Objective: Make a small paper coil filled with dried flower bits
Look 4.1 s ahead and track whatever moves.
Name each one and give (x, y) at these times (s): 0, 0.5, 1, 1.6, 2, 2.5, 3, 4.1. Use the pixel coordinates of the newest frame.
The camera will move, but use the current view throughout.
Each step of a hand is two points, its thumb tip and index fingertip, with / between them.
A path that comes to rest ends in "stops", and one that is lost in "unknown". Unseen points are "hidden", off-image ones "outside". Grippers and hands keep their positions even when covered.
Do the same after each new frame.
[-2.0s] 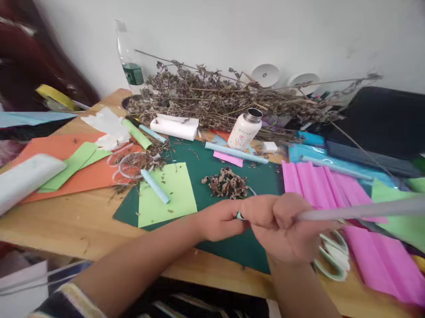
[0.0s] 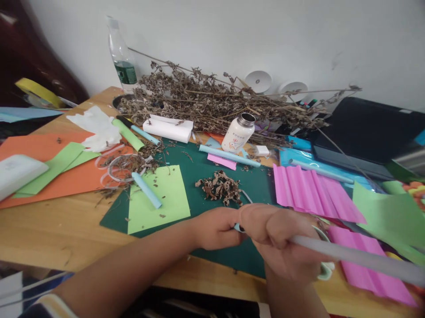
light blue paper tube: (238, 228) (238, 227) (211, 188) (199, 179) (208, 186) (206, 189) (207, 189) (208, 194)
long translucent glue stick: (339, 253) (352, 251) (273, 144) (252, 179) (262, 187) stops
left hand: (243, 235)/(250, 239) (244, 236)/(250, 238) (218, 191)/(212, 194) (202, 183)/(202, 184) (223, 195)/(219, 193) (225, 197)/(222, 193) (225, 194)/(224, 194) (222, 193)/(223, 195)
right hand: (324, 245)/(284, 253) (348, 254)/(292, 254) (280, 164)/(273, 176) (243, 180)/(242, 170) (228, 197)/(225, 191) (235, 196)/(234, 197) (232, 197)/(231, 197) (232, 200)/(227, 196)

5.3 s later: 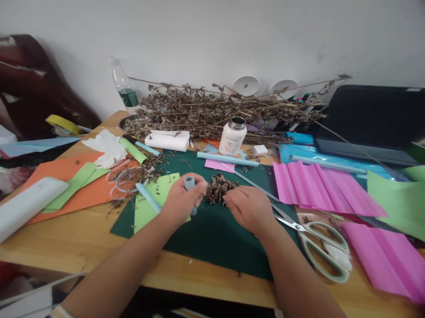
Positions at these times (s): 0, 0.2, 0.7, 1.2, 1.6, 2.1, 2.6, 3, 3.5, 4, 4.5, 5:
light blue paper tube: (191, 185) (165, 171) (191, 188) (227, 225) (221, 222) (217, 216) (219, 217) (219, 213) (219, 215) (221, 218) (218, 217) (215, 212)
pinch of dried flower bits: (226, 205) (226, 207) (226, 213) (226, 221) hidden hidden hidden hidden hidden hidden hidden hidden
left hand: (202, 183)/(199, 187) (180, 165)/(180, 169) (205, 186)/(207, 180) (243, 234)/(242, 225) (238, 227)/(245, 209) (233, 219)/(242, 210) (231, 218)/(239, 214) (232, 216)/(234, 213) (231, 219)/(229, 219) (232, 221)/(232, 221) (231, 222)/(235, 214) (229, 215)/(227, 217)
right hand: (227, 197)/(229, 204) (238, 189)/(239, 199) (245, 181)/(241, 192) (234, 211)/(229, 223) (221, 214)/(210, 223) (220, 213)/(207, 210) (217, 214)/(213, 213) (226, 210)/(218, 212) (227, 218)/(219, 218) (225, 216)/(225, 220) (224, 225)/(220, 222) (247, 208)/(238, 206)

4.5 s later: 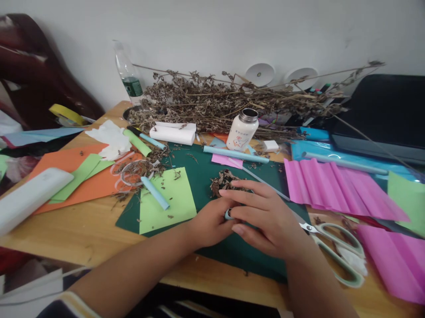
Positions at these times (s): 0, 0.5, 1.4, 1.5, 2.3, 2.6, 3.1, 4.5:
light blue paper tube: (228, 215) (225, 210) (229, 219) (232, 222) (234, 227) (232, 224) (234, 228) (231, 228)
left hand: (242, 221)/(246, 213) (241, 214)/(237, 215) (246, 227)/(240, 227) (248, 231)/(242, 230) (248, 234)/(251, 232) (245, 233)/(247, 231) (248, 234)/(247, 234) (251, 244)/(250, 233)
right hand: (236, 225)/(231, 220) (264, 209)/(253, 206) (246, 209)/(245, 213) (242, 217)/(241, 221) (251, 227)/(241, 228) (247, 232)/(235, 232) (262, 230)/(248, 231) (239, 230)/(236, 234)

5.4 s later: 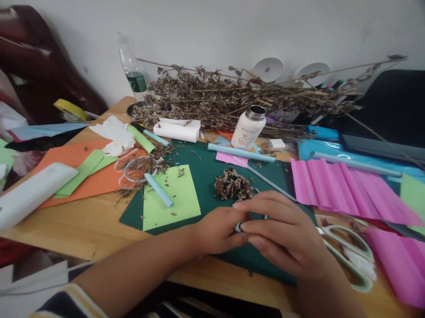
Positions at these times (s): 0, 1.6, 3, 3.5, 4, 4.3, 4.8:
light blue paper tube: (239, 228) hidden (213, 192) (198, 177) (212, 181) (207, 179) (209, 184)
left hand: (255, 240)/(251, 232) (252, 236)/(261, 229) (230, 191)/(223, 199) (213, 170)/(208, 180) (226, 185)/(226, 176) (223, 182)/(222, 180) (224, 184)/(223, 186)
right hand: (250, 237)/(243, 236) (250, 253)/(236, 233) (265, 183)/(255, 178) (224, 193)/(222, 189) (246, 185)/(241, 185) (247, 189)/(241, 194) (248, 188)/(252, 201)

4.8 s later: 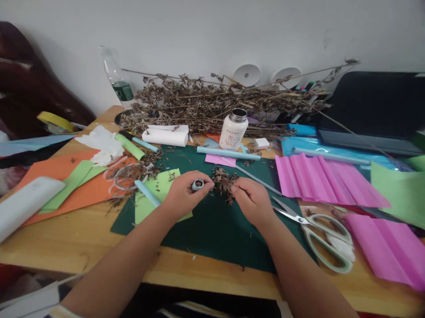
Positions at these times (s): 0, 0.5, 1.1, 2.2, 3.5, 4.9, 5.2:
light blue paper tube: (197, 185) (203, 184) (199, 187) (201, 197) (216, 214) (220, 215) (222, 214)
pinch of dried flower bits: hidden hidden (237, 193) (236, 194) (241, 214) hidden hidden
left hand: (211, 185)/(211, 186) (214, 185)/(215, 184) (213, 187)/(211, 192) (217, 196)/(213, 201) (229, 216)/(226, 221) (234, 216)/(224, 222) (234, 214)/(232, 222)
right hand: (234, 186)/(239, 198) (236, 188)/(239, 200) (239, 185)/(242, 197) (221, 196)/(219, 192) (253, 201)/(251, 199) (227, 221)/(212, 206) (229, 221)/(215, 196)

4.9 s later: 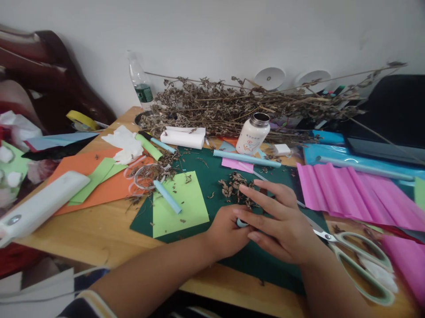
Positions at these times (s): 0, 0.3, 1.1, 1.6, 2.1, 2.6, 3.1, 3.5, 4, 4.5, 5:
light blue paper tube: (241, 223) (243, 221) (245, 225) (236, 217) (240, 223) (239, 223) (239, 224) (242, 225) (245, 229) (231, 211) (229, 206)
left hand: (256, 226)/(245, 231) (257, 224)/(254, 231) (256, 230)/(249, 235) (251, 217)/(246, 224) (253, 226)/(244, 233) (253, 228)/(243, 233) (251, 225)/(243, 232) (254, 229)/(244, 233) (258, 234)/(250, 239) (251, 213)/(244, 223) (249, 213)/(242, 222)
right hand: (251, 230)/(235, 214) (255, 231)/(239, 203) (261, 243)/(248, 228) (253, 227)/(238, 215) (256, 233)/(241, 224) (257, 235)/(245, 227) (256, 239)/(246, 226) (263, 236)/(252, 230) (265, 236)/(256, 237) (258, 221)/(257, 190) (248, 222)/(251, 218)

